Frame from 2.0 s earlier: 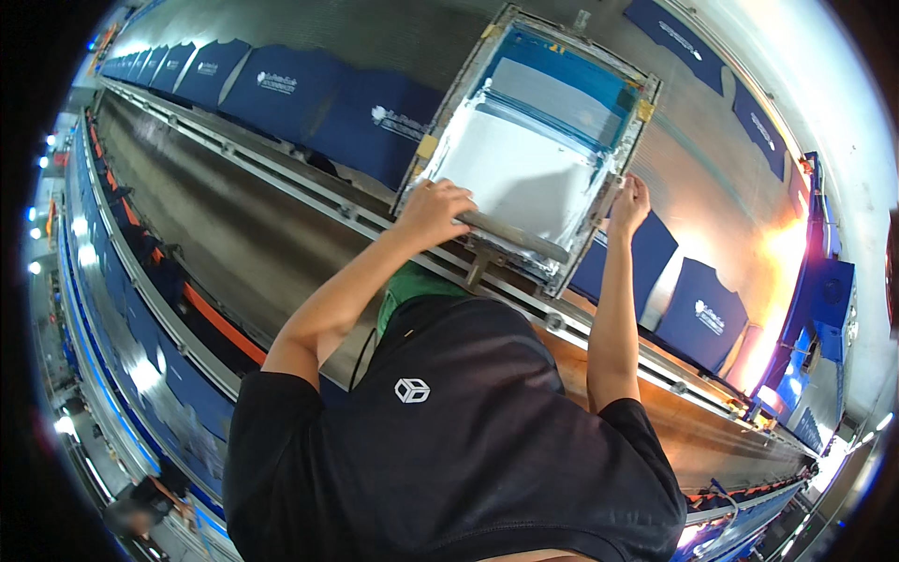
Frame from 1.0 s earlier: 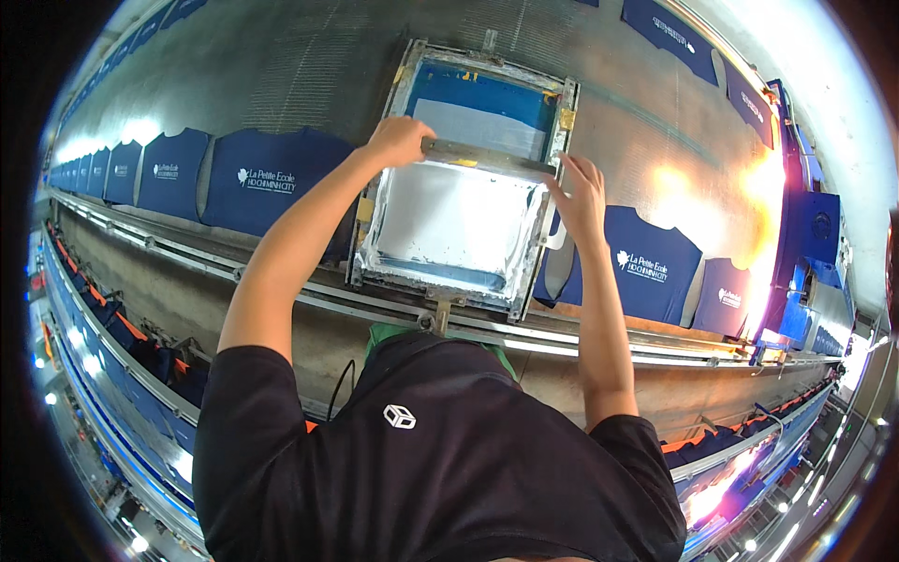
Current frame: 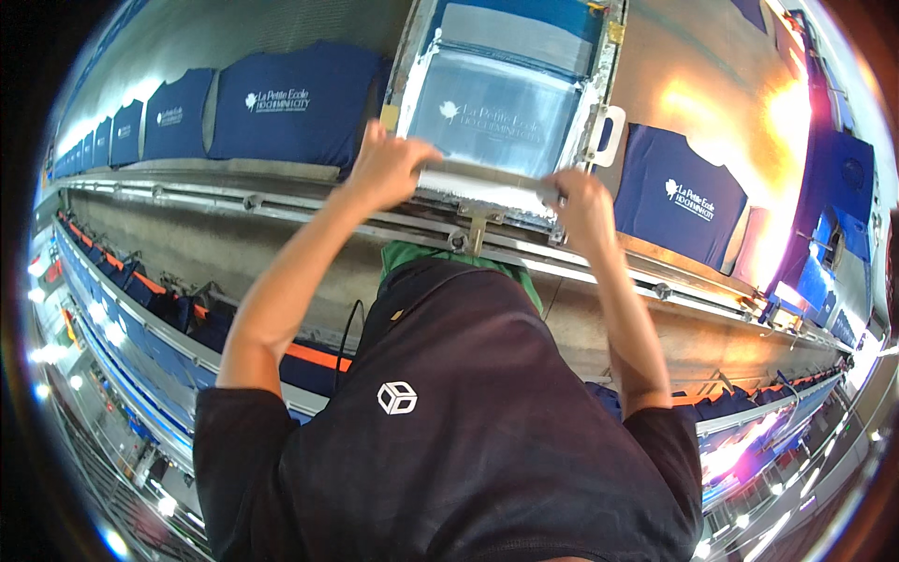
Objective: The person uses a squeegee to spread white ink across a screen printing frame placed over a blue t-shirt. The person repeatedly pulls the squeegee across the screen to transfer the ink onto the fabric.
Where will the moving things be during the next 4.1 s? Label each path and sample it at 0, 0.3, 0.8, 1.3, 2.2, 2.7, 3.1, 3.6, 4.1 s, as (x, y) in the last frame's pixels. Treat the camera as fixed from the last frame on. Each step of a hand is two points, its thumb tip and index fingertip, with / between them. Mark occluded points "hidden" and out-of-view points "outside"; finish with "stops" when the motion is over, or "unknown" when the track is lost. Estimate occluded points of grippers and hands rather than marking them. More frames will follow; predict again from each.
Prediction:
screen printing frame: (506, 96) (506, 96) (506, 96) (506, 96) (506, 96) (506, 96) (506, 96) (497, 89) (374, 67)
squeegee: (485, 183) (516, 60) (520, 59) (482, 181) (470, 192) (486, 142) (506, 79) (508, 128) (368, 160)
left hand: (416, 172)/(436, 157) (468, 70)/(467, 43) (467, 71)/(462, 47) (432, 176)/(435, 162) (420, 203)/(443, 184) (478, 163)/(450, 132) (489, 88)/(466, 66) (452, 135)/(484, 118) (329, 175)/(330, 152)
right hand: (550, 197)/(553, 180) (569, 93)/(583, 79) (568, 91)/(584, 79) (536, 199)/(548, 180) (636, 257)/(654, 233) (493, 162)/(529, 153) (615, 89)/(620, 90) (612, 100)/(607, 99) (503, 40)/(514, 44)

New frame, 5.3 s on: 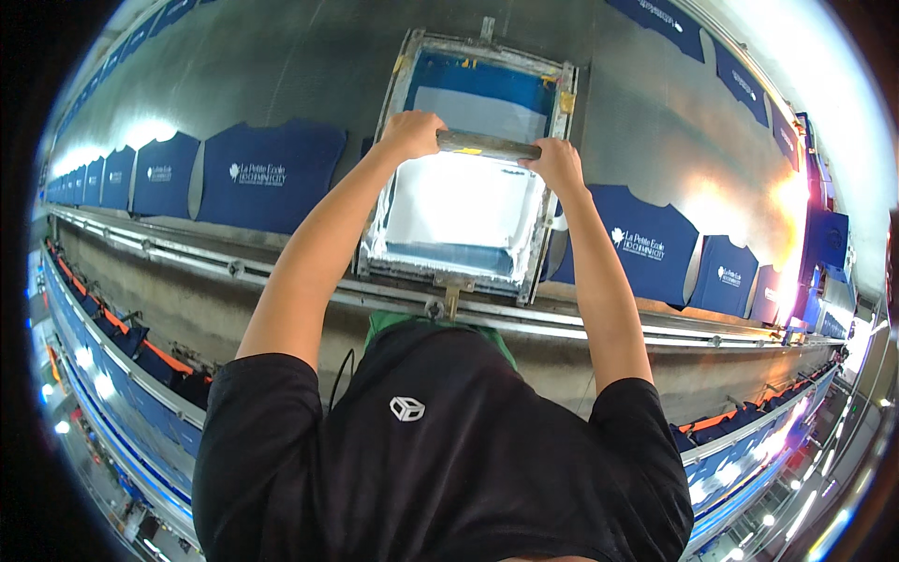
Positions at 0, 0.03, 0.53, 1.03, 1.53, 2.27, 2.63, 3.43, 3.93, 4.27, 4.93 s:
screen printing frame: (471, 166) (471, 166) (471, 166) (471, 166) (471, 166) (471, 166) (471, 166) (475, 162) (310, 139) (279, 141) (281, 148)
squeegee: (480, 146) (480, 151) (447, 280) (478, 150) (485, 129) (463, 228) (465, 218) (463, 254) (291, 230) (260, 233) (278, 123)
left hand: (433, 150)/(442, 132) (430, 156)/(441, 140) (391, 283)/(413, 267) (437, 165)/(435, 138) (444, 144)/(444, 120) (448, 243)/(439, 214) (451, 225)/(443, 196) (424, 269)/(440, 247) (260, 239)/(259, 217) (227, 241)/(235, 224) (247, 135)/(259, 118)
right hand: (523, 165)/(531, 151) (522, 171)/(529, 157) (504, 300)/(497, 281) (517, 176)/(533, 155) (522, 153)/(542, 140) (483, 249)/(511, 230) (494, 219)/(514, 215) (589, 145)/(579, 146) (396, 126)/(405, 129) (348, 131)/(358, 130) (306, 130)/(321, 112)

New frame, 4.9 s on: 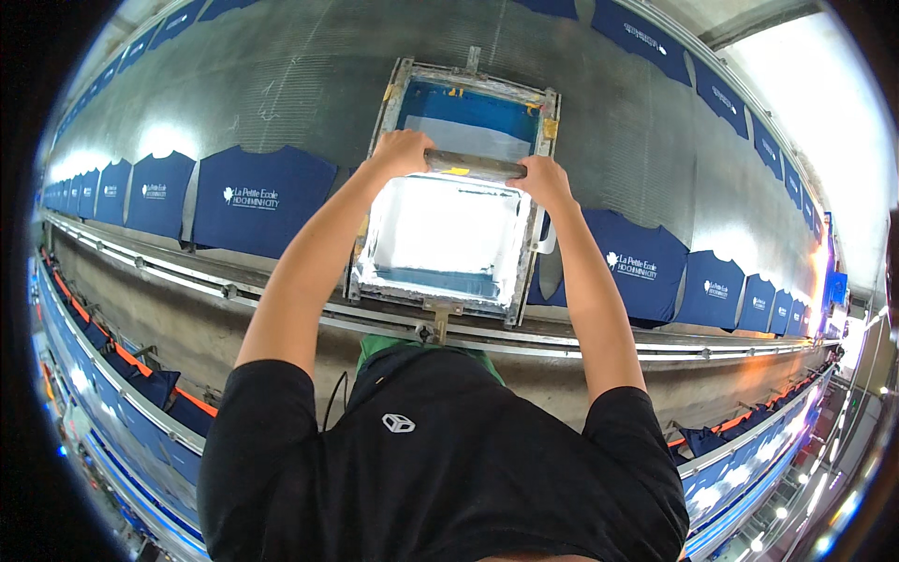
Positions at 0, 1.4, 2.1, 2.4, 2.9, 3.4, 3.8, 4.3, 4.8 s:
screen printing frame: (458, 190) (458, 190) (458, 190) (458, 190) (458, 190) (470, 185) (400, 173) (265, 163) (258, 168)
squeegee: (466, 166) (446, 248) (441, 272) (451, 247) (462, 197) (471, 207) (399, 282) (256, 255) (270, 150)
left hand: (420, 168)/(431, 152) (409, 254)/(407, 229) (404, 271)/(404, 254) (436, 259)/(416, 236) (445, 210)/(427, 193) (423, 220)/(448, 202) (365, 297)/(374, 271) (218, 256)/(228, 242) (235, 161)/(248, 149)
right hand: (510, 183)/(520, 166) (486, 259)/(501, 243) (484, 280)/(493, 266) (474, 267)/(495, 245) (531, 190)/(533, 188) (564, 181)/(560, 180) (521, 160)/(518, 157) (349, 150)/(353, 151) (324, 142)/(342, 133)

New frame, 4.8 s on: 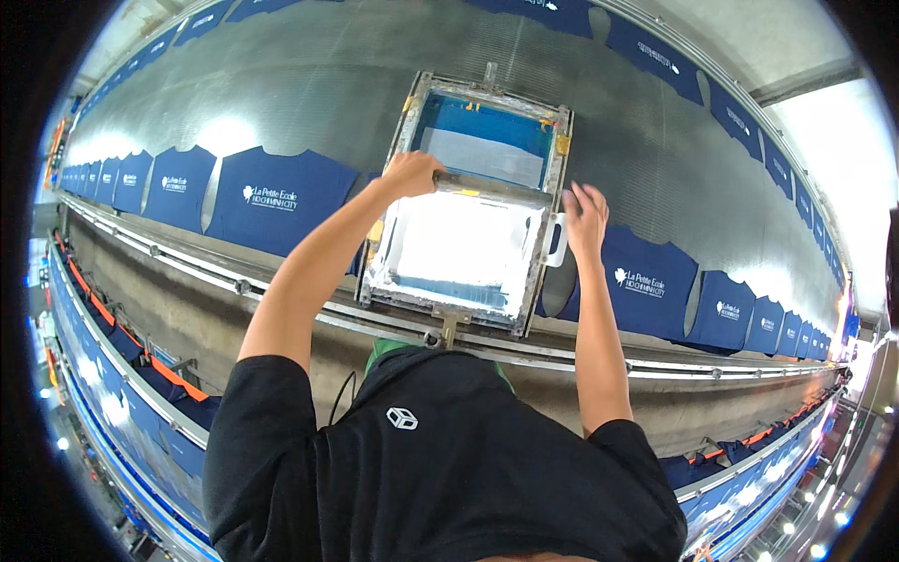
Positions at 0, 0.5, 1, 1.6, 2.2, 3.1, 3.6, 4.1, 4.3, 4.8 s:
screen printing frame: (469, 200) (469, 200) (469, 200) (469, 200) (469, 200) (469, 200) (474, 200) (419, 188) (333, 169) (288, 166)
squeegee: (480, 187) (477, 211) (453, 307) (467, 249) (475, 230) (469, 236) (490, 203) (413, 284) (322, 251) (270, 223)
left hand: (430, 188)/(443, 176) (424, 205)/(441, 197) (395, 297)/(417, 282) (427, 249)/(426, 231) (433, 230)/(431, 216) (452, 239)/(432, 222) (444, 208)/(465, 192) (374, 293)/(385, 269) (289, 262)/(288, 242) (238, 222)/(249, 212)
right hand: (561, 200)/(571, 192) (518, 231)/(527, 218) (505, 316)/(504, 299) (505, 262)/(519, 246) (511, 246)/(525, 233) (516, 230)/(525, 220) (566, 201)/(563, 205) (536, 168)/(534, 178) (429, 158)/(440, 164) (362, 157)/(378, 162)

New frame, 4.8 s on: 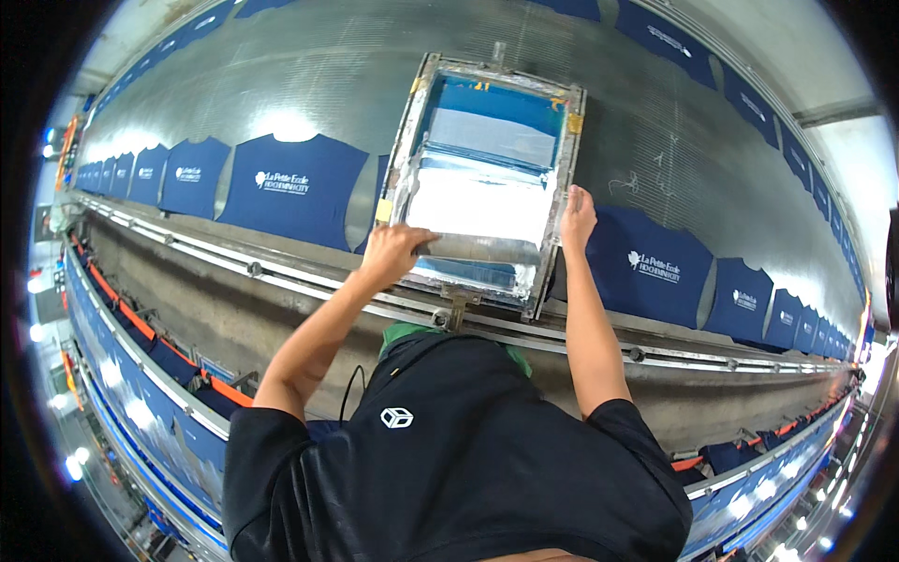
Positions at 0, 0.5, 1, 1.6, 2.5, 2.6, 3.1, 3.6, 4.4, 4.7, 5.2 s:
screen printing frame: (480, 183) (481, 186) (481, 186) (481, 186) (481, 186) (481, 186) (481, 186) (481, 186) (404, 166) (310, 155) (307, 154)
squeegee: (471, 249) (494, 160) (465, 263) (496, 162) (492, 204) (476, 245) (477, 238) (500, 157) (398, 266) (296, 241) (297, 169)
left hand: (419, 245)/(437, 235) (445, 159)/(457, 146) (417, 255)/(437, 245) (453, 178)/(454, 154) (447, 204)/(446, 192) (436, 240)/(434, 230) (465, 247)/(447, 224) (476, 166)/(462, 149) (364, 276)/(370, 252) (260, 239)/(266, 224) (260, 176)/(271, 166)
right hand: (575, 187)/(576, 190) (536, 173)/(546, 157) (518, 275)/(514, 258) (536, 187)/(548, 162) (526, 218)/(541, 202) (517, 254)/(528, 240) (495, 256)/(523, 240) (589, 189)/(591, 190) (525, 153)/(520, 152) (399, 144)/(399, 145) (383, 151)/(387, 150)

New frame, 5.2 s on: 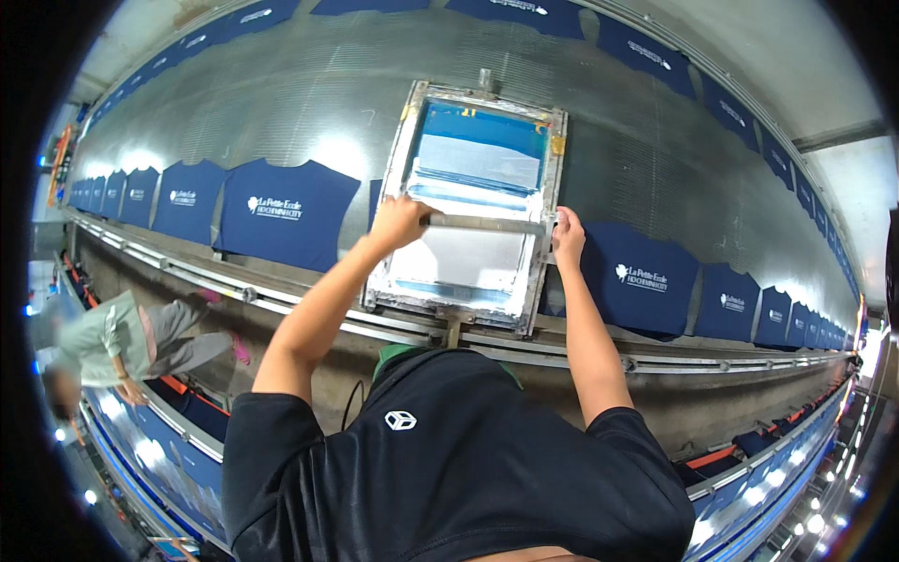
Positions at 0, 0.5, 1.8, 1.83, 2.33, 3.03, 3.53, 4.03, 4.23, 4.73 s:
squeegee: (478, 223) (480, 190) (468, 234) (464, 247) (477, 183) (472, 165) (442, 290) (444, 263) (462, 223) (479, 220)
left hand: (420, 225)/(434, 215) (431, 189)/(440, 179) (433, 241)/(425, 218) (429, 252)/(421, 231) (443, 186)/(435, 171) (439, 176)/(426, 163) (398, 291)/(402, 274) (431, 265)/(410, 248) (442, 224)/(423, 208) (434, 226)/(457, 214)
right hand: (562, 213)/(559, 211) (518, 209)/(528, 196) (503, 248)/(515, 228) (499, 261)/(511, 242) (514, 203)/(525, 185) (506, 186)/(517, 176) (484, 296)/(487, 291) (463, 274)/(487, 260) (538, 212)/(540, 211) (563, 200)/(561, 199)

